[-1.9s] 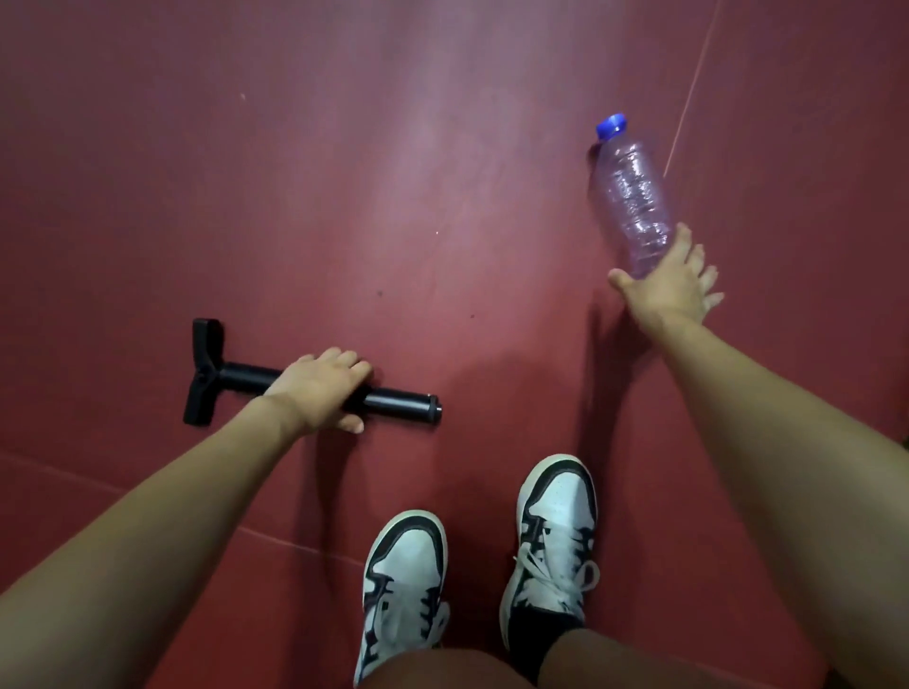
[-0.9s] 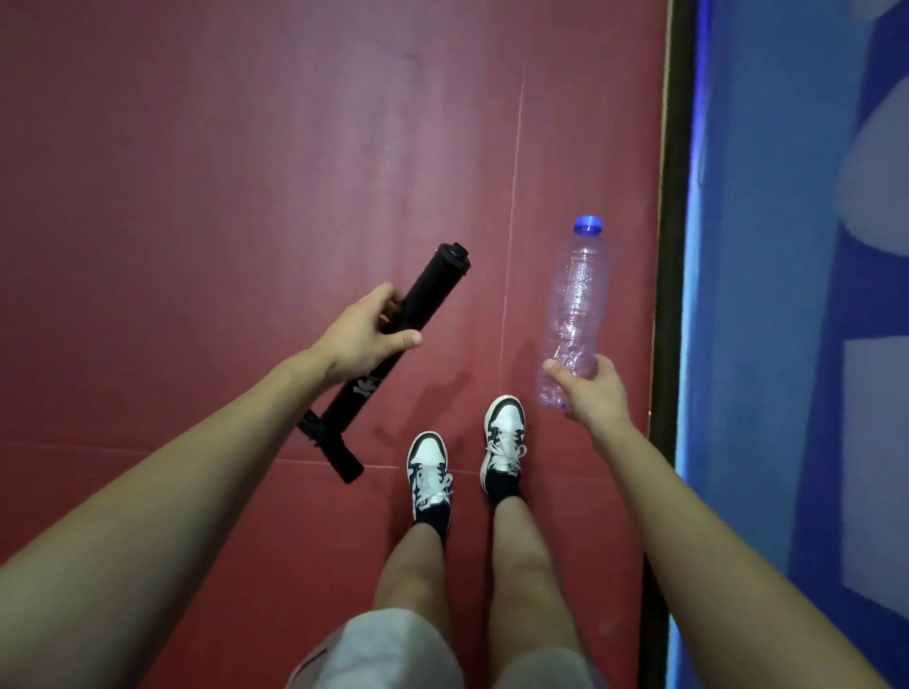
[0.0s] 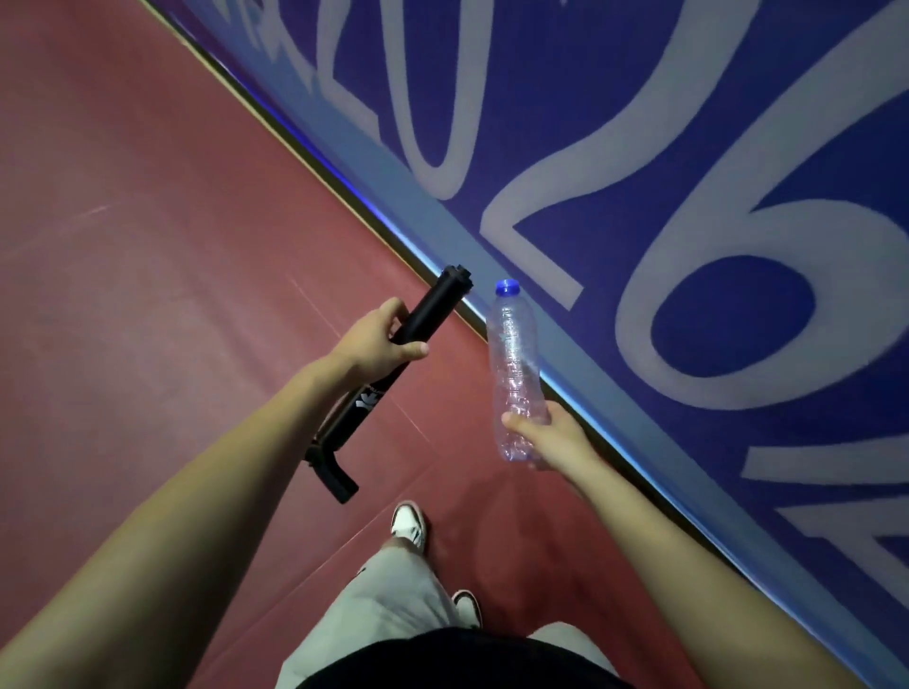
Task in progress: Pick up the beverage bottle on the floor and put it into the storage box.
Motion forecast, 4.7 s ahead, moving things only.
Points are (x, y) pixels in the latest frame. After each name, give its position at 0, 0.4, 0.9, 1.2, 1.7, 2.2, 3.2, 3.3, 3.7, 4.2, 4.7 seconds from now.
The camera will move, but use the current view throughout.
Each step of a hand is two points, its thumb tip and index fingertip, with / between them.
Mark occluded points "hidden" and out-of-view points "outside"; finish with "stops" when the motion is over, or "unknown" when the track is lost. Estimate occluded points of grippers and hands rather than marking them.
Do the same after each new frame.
small black air pump with white logo: (386, 372) (432, 394) (600, 625) outside hidden hidden hidden hidden hidden hidden outside
clear plastic bottle with blue cap: (514, 369) (602, 404) outside outside hidden hidden hidden hidden hidden outside outside
left hand: (428, 347)/(406, 328) (497, 389)/(474, 359) outside unknown
right hand: (500, 418)/(515, 415) (565, 490)/(587, 486) outside unknown

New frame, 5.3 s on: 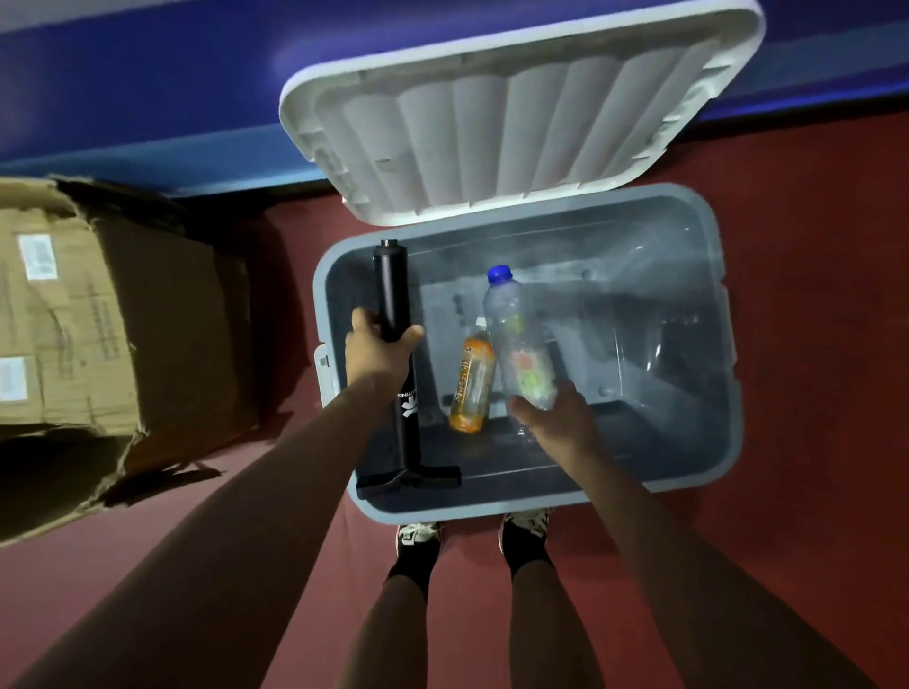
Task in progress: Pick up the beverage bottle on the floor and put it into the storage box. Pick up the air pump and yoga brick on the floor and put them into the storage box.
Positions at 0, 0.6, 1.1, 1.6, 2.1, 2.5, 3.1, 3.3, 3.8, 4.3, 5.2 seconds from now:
small black air pump with white logo: (402, 372) (425, 373) (425, 373) (425, 373) (425, 373) (425, 373) (425, 373) hidden hidden hidden hidden
clear plastic bottle with blue cap: (518, 345) (497, 295) stops
left hand: (415, 325)/(383, 322) (411, 370)/(420, 380) (341, 423)/(359, 422) outside unknown
right hand: (499, 398)/(535, 390) (550, 443)/(543, 453) (578, 525)/(569, 503) outside outside unknown

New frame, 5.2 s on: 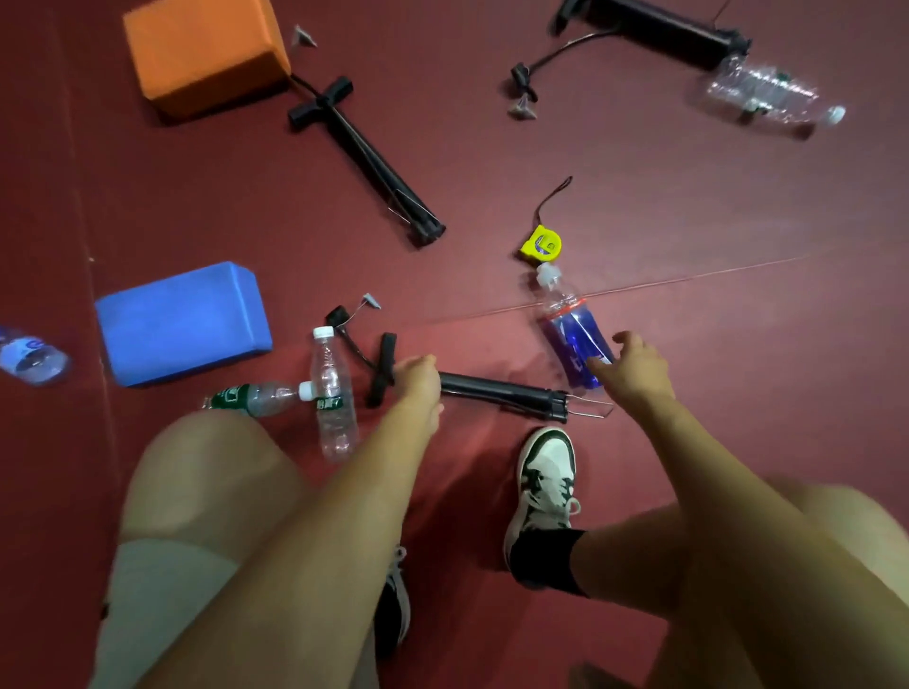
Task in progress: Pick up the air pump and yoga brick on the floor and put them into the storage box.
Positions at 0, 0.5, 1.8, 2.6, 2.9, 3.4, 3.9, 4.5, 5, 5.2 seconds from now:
left hand: (432, 358)/(430, 357) (464, 364)/(455, 385) unknown
right hand: (589, 360)/(613, 342) (566, 356)/(600, 338) unknown

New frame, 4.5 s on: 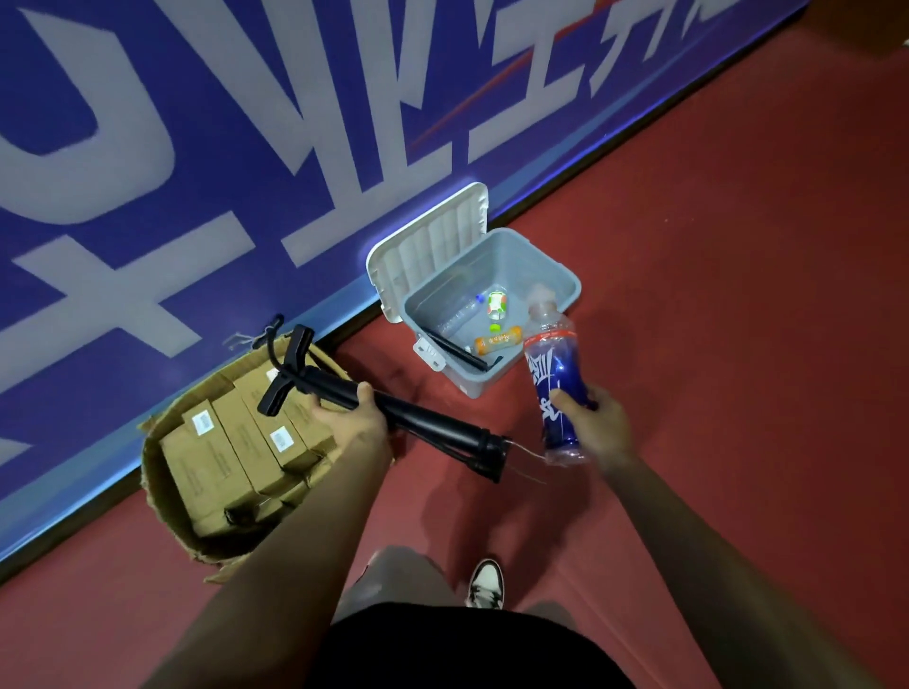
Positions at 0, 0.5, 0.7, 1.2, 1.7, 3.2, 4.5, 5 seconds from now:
black air pump with hose: (391, 412) (399, 321) (405, 289) (429, 279) (447, 319) (475, 311) (480, 325) (480, 325)
sports drink bottle with blue label: (554, 378) (551, 317) (543, 290) (546, 265) (520, 284) (509, 325) stops
left hand: (367, 386)/(323, 390) (387, 271)/(353, 278) (395, 232)/(365, 236) (427, 214)/(407, 227) (445, 270)/(436, 279) (462, 288)/(464, 287) (469, 304)/(472, 312) (502, 402)/(504, 405)
right hand: (552, 396)/(560, 391) (538, 284)/(548, 306) (528, 252)/(539, 265) (540, 219)/(548, 227) (512, 255)/(518, 257) (511, 299)/(514, 309) (521, 332)/(522, 344) (553, 459)/(558, 468)

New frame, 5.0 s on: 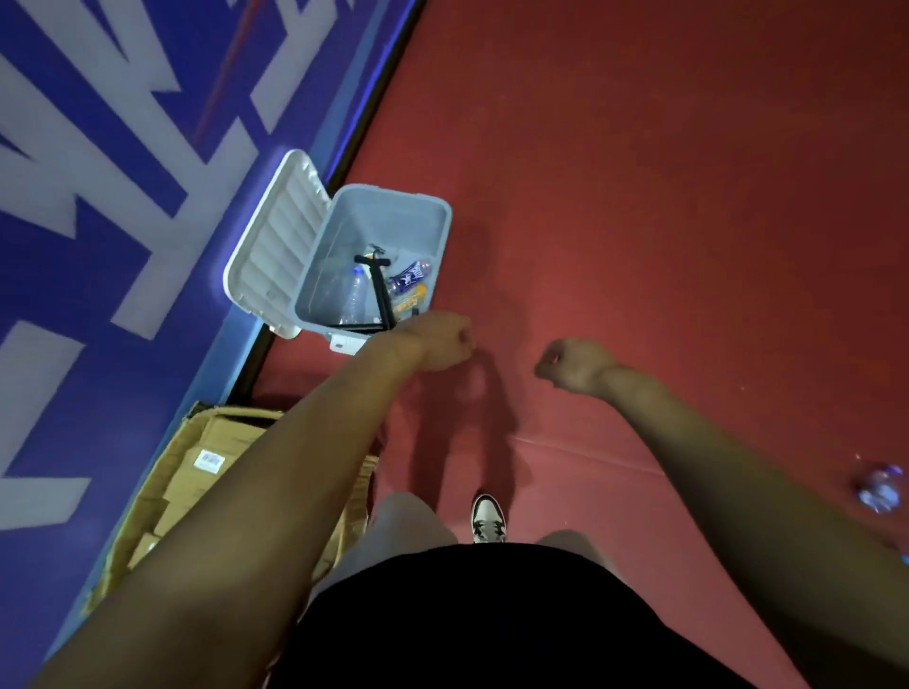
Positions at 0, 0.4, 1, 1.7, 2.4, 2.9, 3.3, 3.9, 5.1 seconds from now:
left hand: (467, 345)/(468, 347) (543, 459)/(524, 460) outside outside outside unknown
right hand: (538, 366)/(544, 372) (609, 524)/(610, 518) outside outside outside unknown

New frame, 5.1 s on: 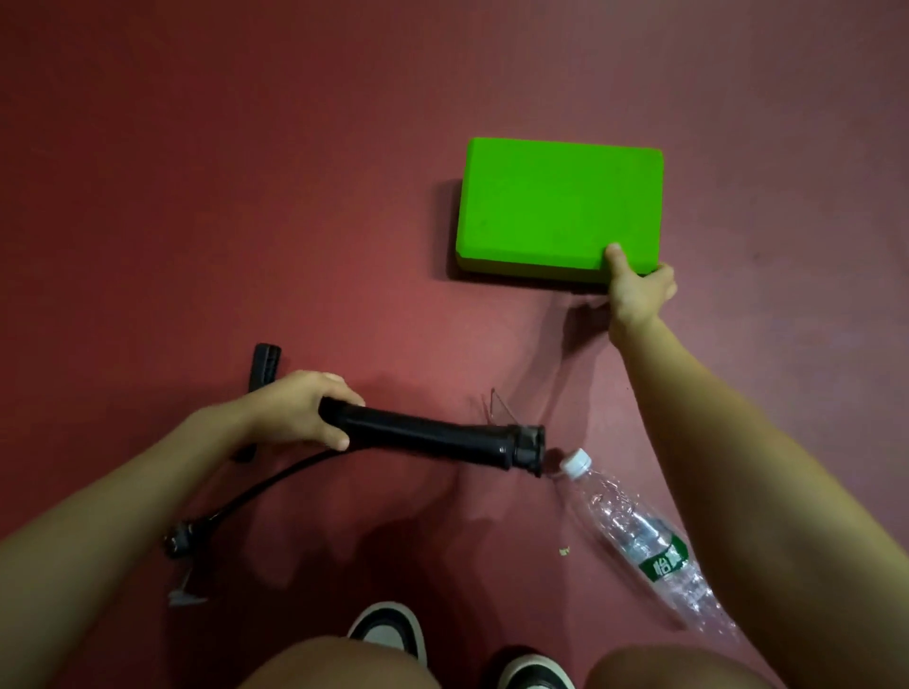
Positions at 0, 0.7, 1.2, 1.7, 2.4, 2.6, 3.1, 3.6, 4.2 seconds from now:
black air pump with hose: (398, 430) (184, 271) hidden hidden hidden hidden hidden hidden hidden
green yoga brick: (560, 207) (494, 238) hidden hidden hidden hidden hidden hidden hidden
left hand: (345, 444)/(368, 416) (200, 324)/(201, 316) unknown
right hand: (610, 253)/(639, 268) (542, 264)/(582, 239) unknown

